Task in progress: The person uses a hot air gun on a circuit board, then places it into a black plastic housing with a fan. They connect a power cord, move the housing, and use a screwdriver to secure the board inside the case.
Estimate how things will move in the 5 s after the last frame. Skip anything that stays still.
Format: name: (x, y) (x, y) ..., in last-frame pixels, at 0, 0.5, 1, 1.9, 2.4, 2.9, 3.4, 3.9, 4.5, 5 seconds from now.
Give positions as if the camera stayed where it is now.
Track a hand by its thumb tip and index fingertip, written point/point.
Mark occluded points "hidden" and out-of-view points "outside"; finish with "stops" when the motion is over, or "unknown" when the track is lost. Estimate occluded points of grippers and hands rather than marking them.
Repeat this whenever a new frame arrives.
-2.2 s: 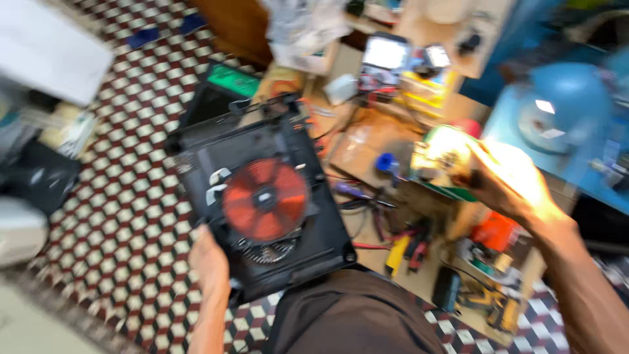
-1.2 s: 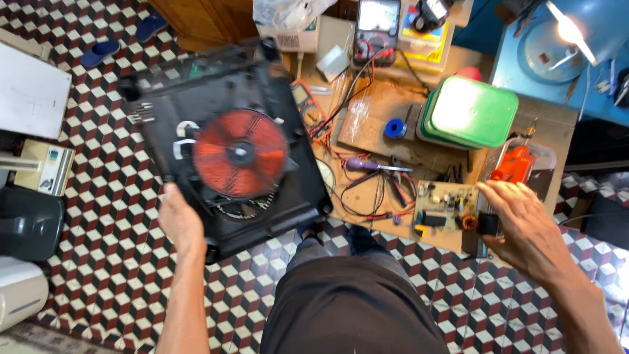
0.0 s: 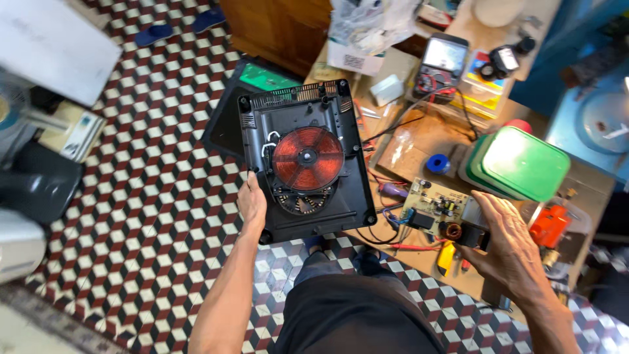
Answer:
circuit board with heat sink: (444, 213) (335, 172) (294, 172) (291, 164) stops
blue solder spool: (437, 164) (437, 164) (437, 164) (437, 164) (455, 151) (433, 28) (408, 55) (389, 74) stops
stack of plastic boxes with green lids: (521, 164) (521, 164) (521, 164) (539, 161) (543, 153) (541, 147) (545, 145) (541, 156) (523, 174) (496, 180)
left hand: (250, 173)/(257, 184) (261, 153)/(262, 166) (258, 148)/(261, 159) (454, 181)/(462, 147) (472, 150)/(470, 129) (443, 32)/(434, 11) (387, 65)/(386, 58) (471, 117)/(459, 128) (496, 137)/(479, 148) (468, 145)/(459, 154)
right hand: (459, 250)/(480, 192) (366, 186)/(351, 140) (322, 183)/(306, 135) (561, 184)/(562, 186) (556, 162)/(545, 164) (556, 156)/(544, 161) (559, 162)/(549, 167) (586, 170)/(547, 170) (528, 192)/(516, 191) (513, 199)/(496, 198)

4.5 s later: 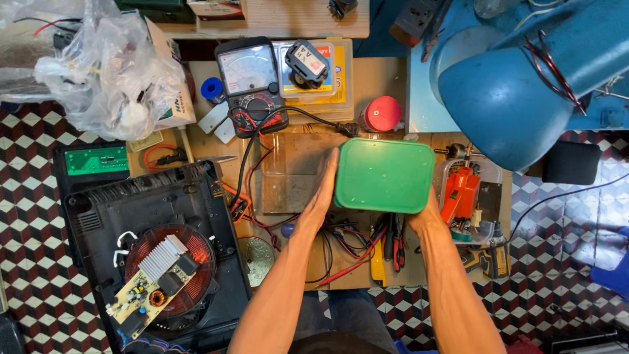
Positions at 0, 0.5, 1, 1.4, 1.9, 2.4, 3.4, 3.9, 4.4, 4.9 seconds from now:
stack of plastic boxes with green lids: (384, 176) (363, 189) (371, 233) (342, 280) (309, 276) (350, 302) (394, 337) (398, 320) (397, 326) (316, 328)
left hand: (332, 154)/(338, 150) (310, 177)/(320, 167) (287, 266)/(294, 211) (243, 343)/(249, 269) (219, 298)/(248, 244) (290, 285)/(317, 259) (349, 314)/(344, 293) (356, 296)/(350, 275) (352, 303)/(350, 282) (273, 337)/(274, 306)
right hand: (412, 168)/(403, 166) (400, 182)/(386, 182) (374, 204)/(364, 200) (356, 231)/(343, 232) (367, 246)/(349, 238) (391, 274)/(375, 265) (405, 322)/(396, 314) (412, 310)/(401, 303) (416, 316)/(405, 311) (341, 291)/(329, 288)

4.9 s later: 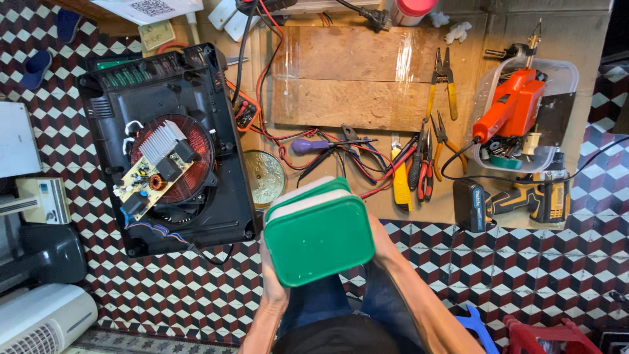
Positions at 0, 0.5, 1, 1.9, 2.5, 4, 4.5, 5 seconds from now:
stack of plastic boxes with green lids: (318, 237) (344, 186) (379, 185) (339, 148) (527, 236) outside outside outside
small wooden block: hidden hidden hidden (348, 185) (348, 185) (348, 185) (348, 185) (362, 195)
left hand: (268, 239)/(276, 214) (289, 202)/(296, 186) (314, 179)/(329, 162) (281, 145)/(287, 105) (512, 200)/(478, 139) (623, 8)/(571, 29) (495, 189)/(474, 162) (322, 191)/(311, 188)
right hand: (358, 217)/(344, 214) (386, 184)/(372, 181) (439, 189)/(421, 181) (392, 139)/(378, 128) (600, 283)/(580, 243) outside outside (389, 208)/(401, 196)

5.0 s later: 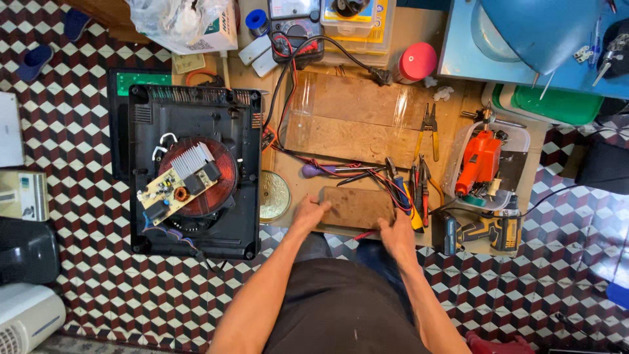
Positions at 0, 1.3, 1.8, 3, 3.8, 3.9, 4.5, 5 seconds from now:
small wooden block: (357, 207) (367, 118) (361, 157) stops
large taped wooden board: (354, 118) (354, 118) (353, 126) (356, 145) stops
yellow utility knife: (412, 209) (412, 209) (412, 209) (412, 209) (412, 209) (412, 209) (412, 225) (417, 279)
blue-handled pliers: (397, 187) (397, 187) (397, 187) (397, 187) (397, 187) (397, 187) (410, 213) (418, 240)
red test probe with lead: (366, 234) (366, 234) (366, 234) (366, 234) (371, 221) (363, 216) (357, 193) (400, 157)
left hand: (324, 202)/(314, 200) (321, 119)/(292, 109) (309, 141)/(286, 133) (309, 160)/(287, 147) (358, 235)/(364, 220) (359, 227)/(363, 212) (362, 203)/(355, 207) (417, 177)/(414, 185)
right hand: (379, 217)/(389, 209) (408, 121)/(428, 115) (409, 140)/(419, 132) (418, 168)/(424, 158) (369, 218)/(367, 222) (370, 212)/(365, 213) (412, 232)/(429, 221) (435, 256)/(422, 263)

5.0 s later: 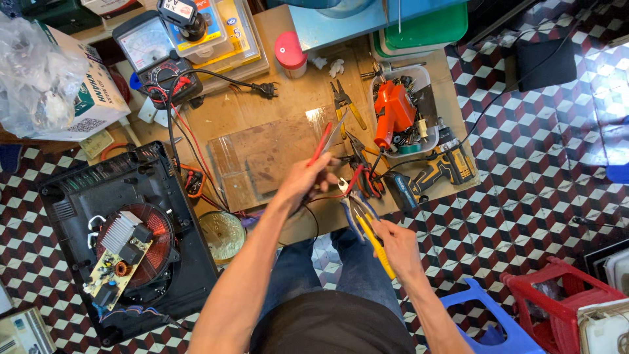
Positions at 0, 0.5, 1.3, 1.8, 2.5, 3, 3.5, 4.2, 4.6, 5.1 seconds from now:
yellow utility knife: (379, 251) (388, 234) (374, 159) stops
blue-handled pliers: (360, 214) (370, 204) (339, 114) stops
purple-handled screwdriver: (250, 219) (250, 219) (250, 219) (295, 187) (358, 143) (355, 136) stops
red test probe with lead: (320, 146) (280, 157) (315, 245) (315, 245) (315, 245) (315, 245) hidden hidden hidden hidden
black test probe with lead: (284, 210) (284, 210) (284, 210) (297, 215) (269, 244) (247, 265) hidden hidden hidden hidden
left hand: (327, 157)/(334, 166) (284, 170)/(290, 177) (283, 228)/(280, 215) (265, 205)/(263, 202) (338, 123)/(340, 124) (284, 260)/(274, 258) (266, 265)/(273, 259) (230, 216)/(225, 197) (144, 253)/(164, 233) (62, 312)/(93, 285)
right hand: (375, 222)/(370, 234) (386, 228)/(390, 222) (309, 214)/(307, 206) (307, 221)/(310, 220) (313, 231)/(313, 222) (324, 263)/(315, 245) (338, 253)/(334, 237) (232, 270)/(226, 226) (207, 272)/(212, 228) (189, 277)/(197, 242)

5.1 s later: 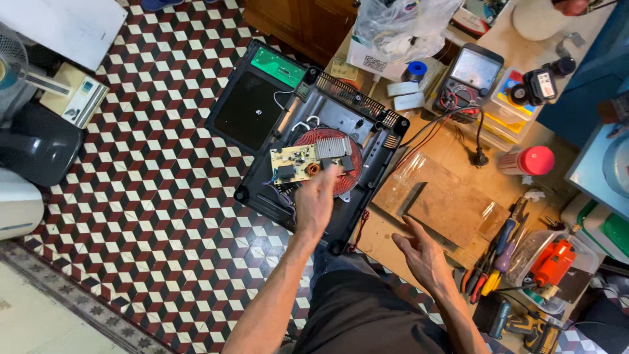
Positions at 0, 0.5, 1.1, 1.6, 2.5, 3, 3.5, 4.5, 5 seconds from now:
black plastic cooker housing with copper coil and fan: (322, 160) (322, 160) (329, 145) (454, 198) (491, 214) (485, 214) (521, 221) (508, 221) (519, 213)
circuit board with heat sink: (311, 160) (311, 160) (311, 160) (311, 160) (311, 160) (311, 160) (502, 201) (509, 237) (510, 242)
left hand: (330, 171)/(337, 171) (252, 134)/(252, 139) (278, 107)/(278, 121) (480, 134)/(458, 134) (527, 169)/(510, 169) (519, 168)/(506, 162) (438, 205)/(432, 187) (438, 236)/(429, 214) (422, 207)/(420, 199)
right hand: (397, 235)/(406, 216) (378, 189)/(380, 187) (377, 182)/(372, 183) (456, 265)/(451, 261) (472, 250)/(458, 248) (447, 246)/(433, 247) (498, 232)/(540, 218) (514, 277)/(534, 244) (499, 278)/(540, 245)

